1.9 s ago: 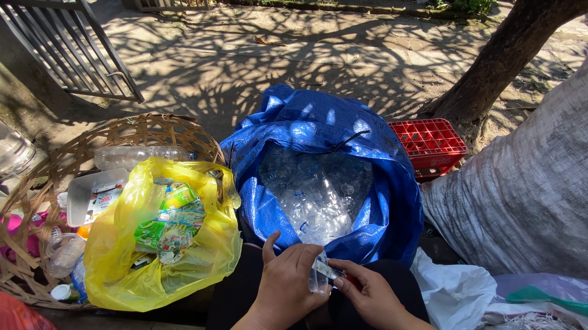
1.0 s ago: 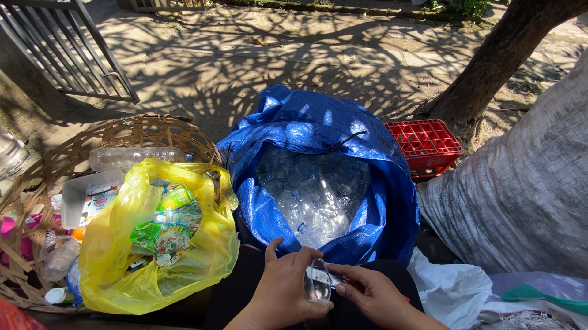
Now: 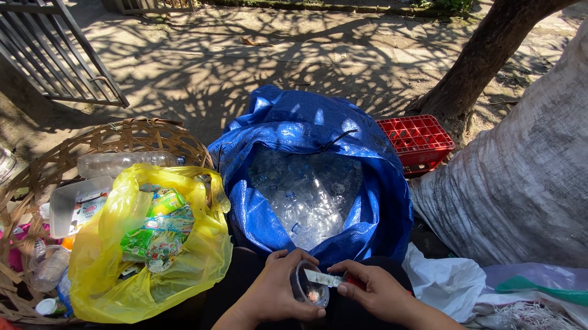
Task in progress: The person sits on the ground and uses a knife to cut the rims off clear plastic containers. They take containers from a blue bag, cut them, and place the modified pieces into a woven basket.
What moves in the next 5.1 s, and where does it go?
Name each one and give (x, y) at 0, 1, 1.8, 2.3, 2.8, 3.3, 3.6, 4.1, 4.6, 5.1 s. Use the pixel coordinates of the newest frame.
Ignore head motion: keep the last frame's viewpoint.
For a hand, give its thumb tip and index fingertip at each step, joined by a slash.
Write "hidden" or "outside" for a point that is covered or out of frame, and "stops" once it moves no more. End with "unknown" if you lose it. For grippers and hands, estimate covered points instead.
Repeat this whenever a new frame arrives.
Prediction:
clear plastic cup: (309, 284) (311, 287) (308, 267) (312, 278) (309, 278) (306, 272) (310, 283) (307, 272) (307, 289) (305, 293)
red-handled knife: (340, 281) (338, 287) (338, 283) (340, 284) (342, 288) (347, 280) (349, 281) (349, 280) (335, 286) (327, 278)
left hand: (321, 313)/(318, 269) (319, 317)/(321, 270) (316, 293)/(309, 240) (327, 296)/(317, 250) (324, 308)/(318, 256) (318, 301)/(308, 250) (317, 308)/(321, 267) (314, 302)/(313, 250) (300, 257)/(310, 251) (308, 268)/(308, 262)
right hand: (339, 286)/(330, 273) (338, 292)/(325, 278) (338, 288)/(328, 270) (338, 290)/(328, 273) (341, 291)/(329, 276) (348, 282)/(334, 269) (348, 287)/(336, 270) (350, 280)/(338, 271) (339, 283)/(326, 251) (330, 281)/(318, 260)

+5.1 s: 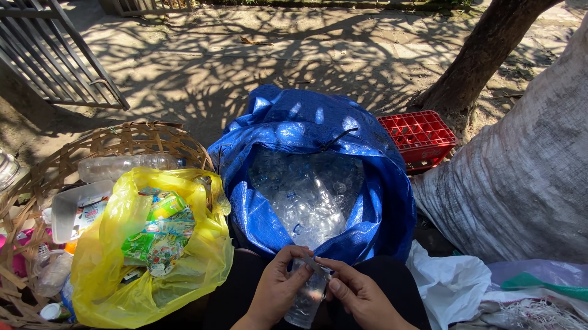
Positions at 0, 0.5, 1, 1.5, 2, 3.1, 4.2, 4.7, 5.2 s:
clear plastic cup: (307, 293) (306, 286) (302, 272) (303, 267) (304, 265) (302, 278) (304, 269) (304, 267) (308, 264)
red-handled knife: (329, 278) (321, 271) (322, 268) (321, 267) (323, 260) (321, 265) (323, 267) (322, 263) (324, 261)
left hand: (310, 268)/(310, 262) (307, 265)/(305, 260) (309, 266)/(308, 262) (312, 267)/(310, 265) (315, 269)/(312, 266) (307, 265)/(306, 260) (316, 271)/(315, 270) (317, 268)/(315, 267) (322, 271)/(319, 271)
right hand: (333, 281)/(320, 260) (325, 278)/(319, 249) (325, 273)/(321, 247) (325, 271)/(319, 246) (325, 262)/(318, 243) (324, 268)/(312, 249) (327, 273)/(322, 243) (326, 271)/(320, 244) (330, 265)/(322, 244)

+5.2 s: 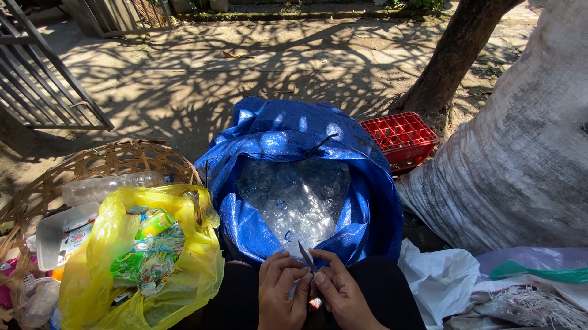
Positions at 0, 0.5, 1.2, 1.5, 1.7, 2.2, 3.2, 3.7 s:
clear plastic cup: (298, 273) (303, 267) (308, 272) (308, 271) (311, 275) (311, 281) (309, 279) (308, 284)
red-handled knife: (313, 269) (323, 267) (326, 272) (329, 278) (333, 281) (343, 289) (336, 283) (319, 267)
left hand: (311, 279)/(309, 279) (314, 282)/(312, 282) (317, 284)/(314, 286) (317, 284)/(312, 287) (319, 286)/(315, 288) (319, 290)/(311, 293) (297, 288)/(305, 282) (310, 279)/(311, 280)
right hand: (319, 272)/(311, 252) (324, 268)/(313, 246) (328, 265)/(315, 251) (330, 265)/(314, 247) (333, 263)/(317, 251) (334, 266)/(316, 251) (333, 272)/(319, 250) (323, 275)/(315, 249)

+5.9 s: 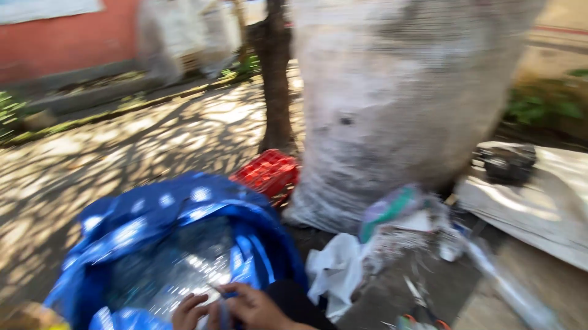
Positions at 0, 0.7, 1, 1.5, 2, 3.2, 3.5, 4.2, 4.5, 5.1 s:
clear plastic cup: (221, 313) (226, 306) (227, 309) (224, 306) (226, 306) (226, 325) (228, 321) stops
red-handled knife: (223, 295) (234, 285) (234, 291) (236, 292) (242, 298) (258, 309) (235, 301) (235, 299) (237, 299) (248, 309)
left hand: (219, 309)/(216, 315) (228, 302)/(229, 306) (225, 305)/(226, 308) (232, 305)/(228, 307) (236, 305)/(235, 309) (227, 310)/(221, 308) (228, 303)/(225, 310) (232, 304)/(225, 315) stops
right hand: (231, 305)/(221, 290) (240, 291)/(231, 282) (239, 292)/(229, 282) (239, 291)/(228, 285) (238, 290)/(228, 285) (241, 294)/(227, 293) (236, 299)/(227, 288) (239, 298)/(229, 288) (241, 297)/(230, 289) (239, 295)/(226, 292)

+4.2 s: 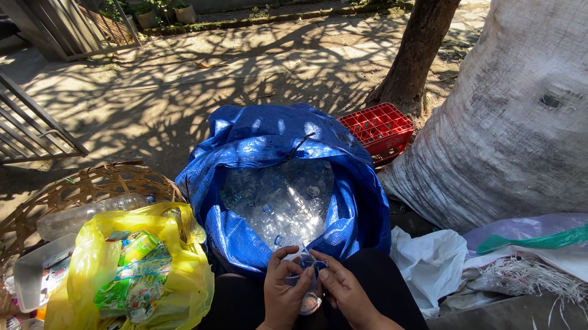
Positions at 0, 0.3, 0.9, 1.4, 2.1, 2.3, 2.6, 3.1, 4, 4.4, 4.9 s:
clear plastic cup: (307, 284) (307, 286) (305, 284) (305, 286) (306, 285) (305, 286) (301, 282) (303, 279) (246, 284) (236, 294) (248, 293)
red-handled knife: (316, 269) (317, 268) (326, 284) (333, 289) (333, 288) (334, 289) (332, 289) (322, 274) (240, 255) (184, 233) (174, 265)
left hand: (314, 273)/(304, 281) (315, 274)/(306, 282) (313, 276)/(305, 283) (313, 280)/(304, 285) (311, 281)/(303, 286) (307, 279)/(299, 282) (312, 276)/(295, 260) (309, 275)/(296, 260) (236, 276)/(220, 261) (202, 283)/(209, 270) (207, 284)/(234, 272)
right hand: (322, 271)/(311, 253) (323, 270)/(312, 254) (322, 267)/(307, 255) (324, 264)/(308, 254) (325, 263)/(310, 259) (325, 264)/(310, 258) (324, 265)/(310, 256) (322, 266)/(311, 251) (247, 261)/(240, 257) (184, 238)/(188, 234) (175, 276)/(172, 245)

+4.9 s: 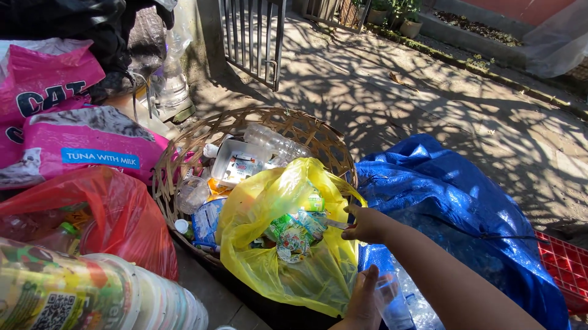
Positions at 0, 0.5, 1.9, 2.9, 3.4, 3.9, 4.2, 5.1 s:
clear plastic cup: (392, 301) (389, 289) hidden hidden hidden hidden hidden hidden
red-handled knife: (344, 225) (423, 306) outside outside outside outside outside outside
left hand: (367, 265)/(379, 269) (353, 273)/(371, 270) (378, 276)/(398, 281) (356, 268)/(375, 276) (393, 300)/(404, 303) outside outside outside
right hand: (343, 236)/(347, 208) (402, 316)/(412, 288) (238, 329)/(240, 320) outside outside outside outside outside

